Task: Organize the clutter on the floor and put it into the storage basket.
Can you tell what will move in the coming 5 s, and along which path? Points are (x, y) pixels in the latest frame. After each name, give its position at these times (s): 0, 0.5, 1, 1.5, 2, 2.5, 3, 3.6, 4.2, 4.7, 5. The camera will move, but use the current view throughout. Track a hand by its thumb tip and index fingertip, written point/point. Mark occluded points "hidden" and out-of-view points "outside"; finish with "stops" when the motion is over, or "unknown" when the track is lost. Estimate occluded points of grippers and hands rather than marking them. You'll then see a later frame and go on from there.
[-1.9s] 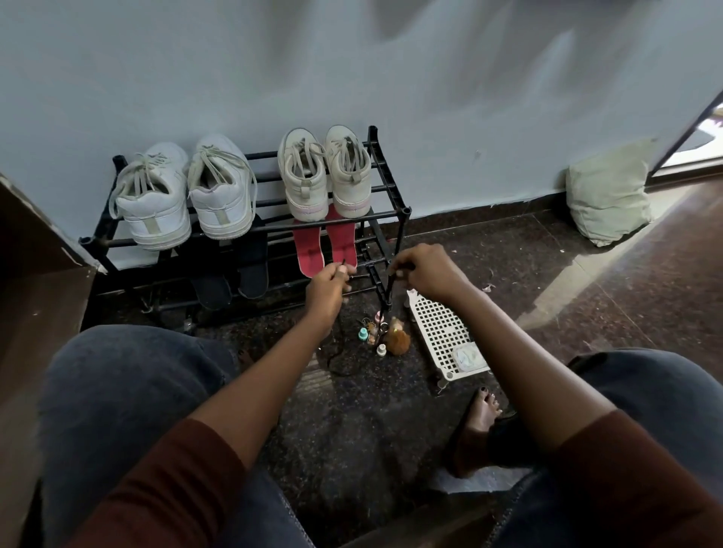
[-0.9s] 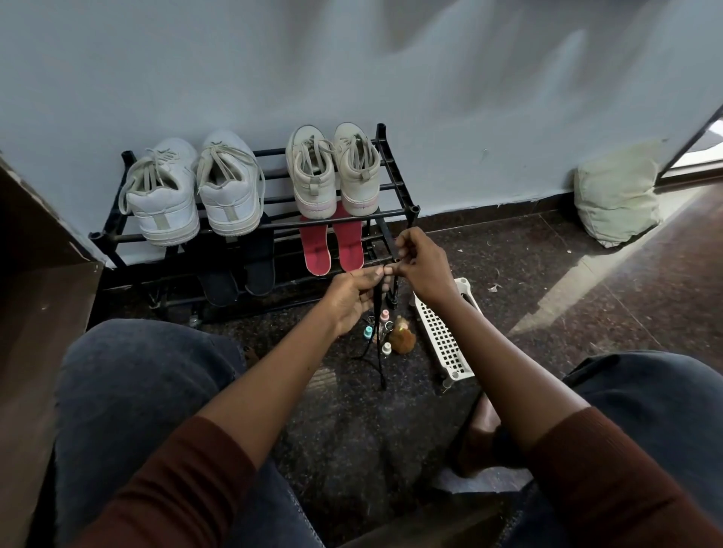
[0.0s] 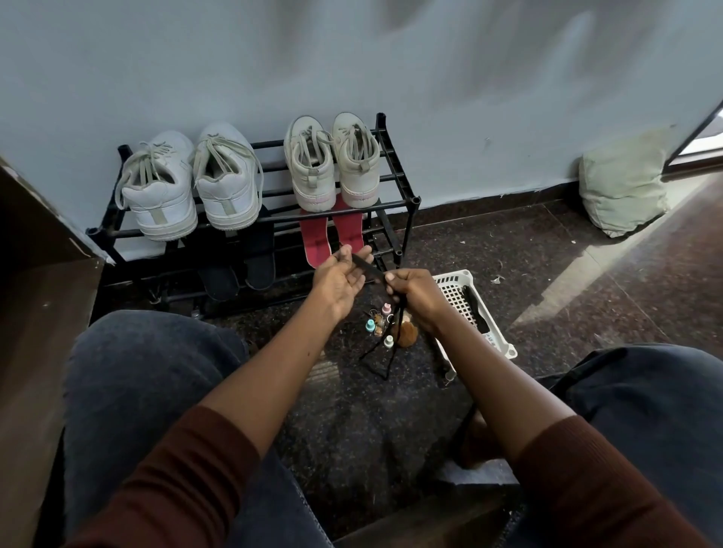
black shoelace: (398, 311) (398, 298) (383, 303) (384, 302) (376, 305) (366, 306) (371, 301) (360, 351) (371, 318) (364, 322) (363, 308)
left hand: (352, 252)/(354, 248) (306, 263)/(307, 257) (381, 275)/(383, 276) (373, 305)/(372, 319) (336, 309)/(337, 328) (309, 315)/(293, 315) (296, 320)/(284, 321) (319, 276)/(336, 287) (368, 281)/(381, 282) (367, 283)/(380, 291) (364, 273)/(377, 280)
right hand: (386, 277)/(376, 286) (422, 305)/(415, 309) (408, 294)/(404, 293) (396, 300)/(393, 301) (422, 297)/(420, 301) (432, 291)/(427, 293) (448, 283)/(448, 282) (414, 286)/(406, 285) (380, 277)/(374, 272) (385, 268)/(379, 266) (368, 285)/(360, 278)

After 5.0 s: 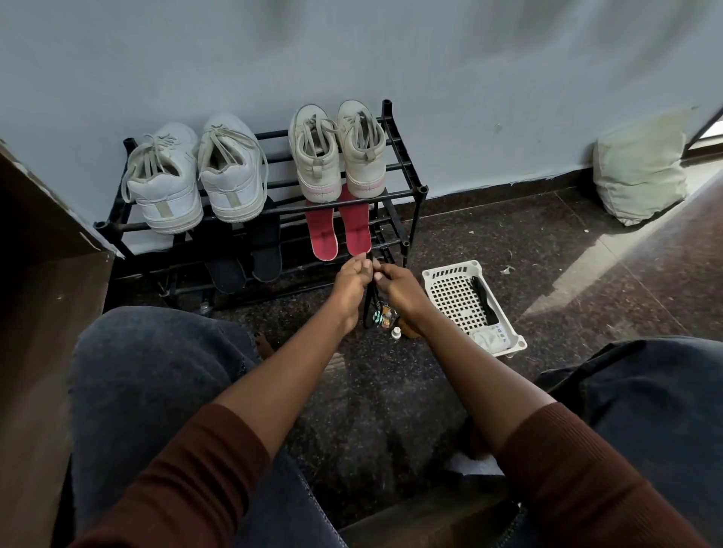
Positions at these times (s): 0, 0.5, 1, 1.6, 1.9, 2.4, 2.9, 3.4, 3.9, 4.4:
black shoelace: (369, 299) (390, 324) (365, 307) (362, 308) (370, 315) (377, 303) (372, 309) (383, 318) (408, 315) (456, 293)
left hand: (370, 264)/(384, 271) (353, 262)/(364, 264) (312, 265)/(318, 263) (313, 260)/(328, 264) (359, 267)/(371, 276) (373, 277)/(385, 288) (362, 269)/(377, 280) (377, 280)/(385, 288) (406, 284)/(415, 294) (450, 282)/(449, 282)
right hand: (374, 277)/(367, 269) (375, 286)/(369, 297) (400, 322)/(396, 335) (412, 301)/(407, 297) (394, 295)/(387, 291) (383, 285)/(381, 284) (386, 274)/(393, 267) (378, 296)/(367, 303) (407, 315)/(399, 311) (470, 308)/(465, 308)

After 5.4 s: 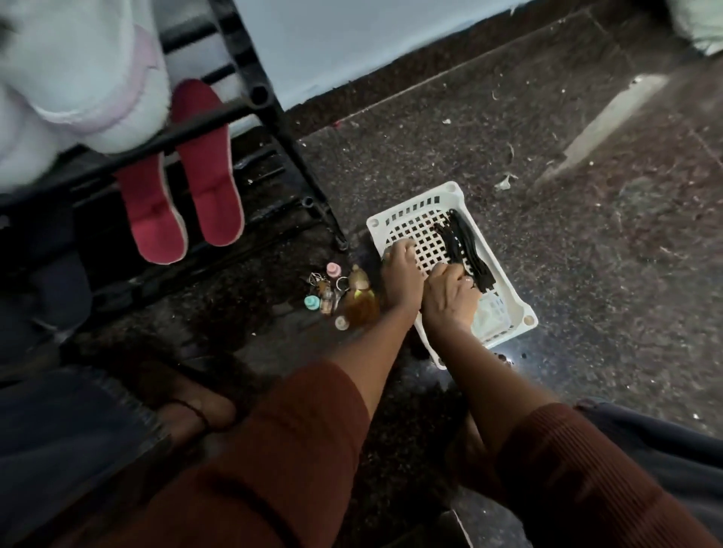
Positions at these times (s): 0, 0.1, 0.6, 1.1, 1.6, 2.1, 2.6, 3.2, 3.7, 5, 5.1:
small teal-capped bottle: (312, 303) (312, 303) (312, 303) (320, 302) (311, 314) (352, 298) (435, 301) stops
small cream-capped bottle: (341, 323) (341, 323) (341, 323) (338, 322) (374, 313) (412, 304) (453, 293) stops
left hand: (408, 249)/(411, 244) (380, 275)/(383, 271) (311, 314)/(307, 290) (325, 311)/(319, 292) (316, 319)/(312, 304) (360, 305)/(351, 290) (429, 299)/(429, 287) (340, 291)/(337, 272) (319, 271)/(323, 259) (326, 311)/(324, 302) (320, 305)/(314, 296)
right hand: (440, 278)/(447, 270) (415, 287)/(419, 280) (345, 314)/(348, 295) (345, 318)/(349, 307) (327, 341)/(332, 341) (381, 303)/(386, 304) (468, 288)/(460, 278) (375, 290)/(378, 288) (332, 264)/(332, 261) (381, 313)/(385, 310) (362, 297)/(368, 293)

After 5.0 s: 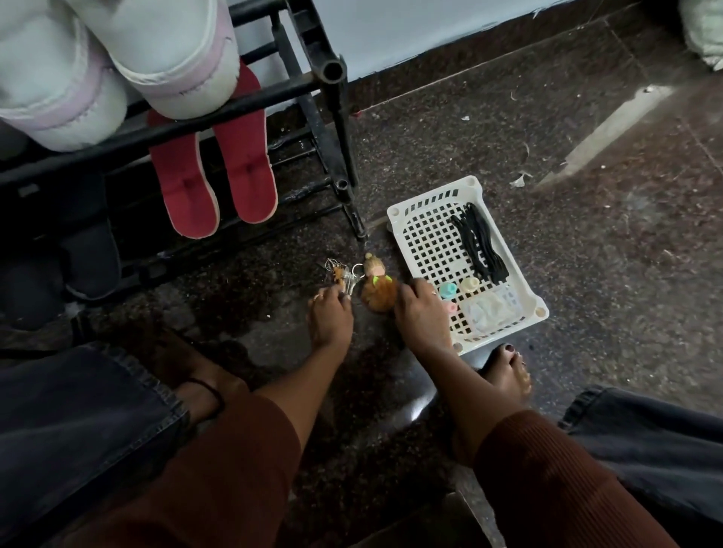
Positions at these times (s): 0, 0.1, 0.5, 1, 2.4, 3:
brown pom-pom doll keychain: (378, 288) (378, 288) (368, 266) (381, 259) (446, 237) (448, 240)
metal keychain with orange charm: (341, 275) (341, 275) (347, 271) (340, 271) (418, 226) (418, 227)
left hand: (343, 295)/(340, 287) (337, 290)/(330, 281) (348, 279)/(337, 256) (347, 279)/(337, 272) (424, 239)/(420, 242) (413, 259)/(411, 261)
right hand: (399, 299)/(402, 296) (380, 283)/(386, 279) (372, 277)/(378, 266) (377, 269)/(385, 250) (451, 236)/(455, 236) (446, 254)/(458, 239)

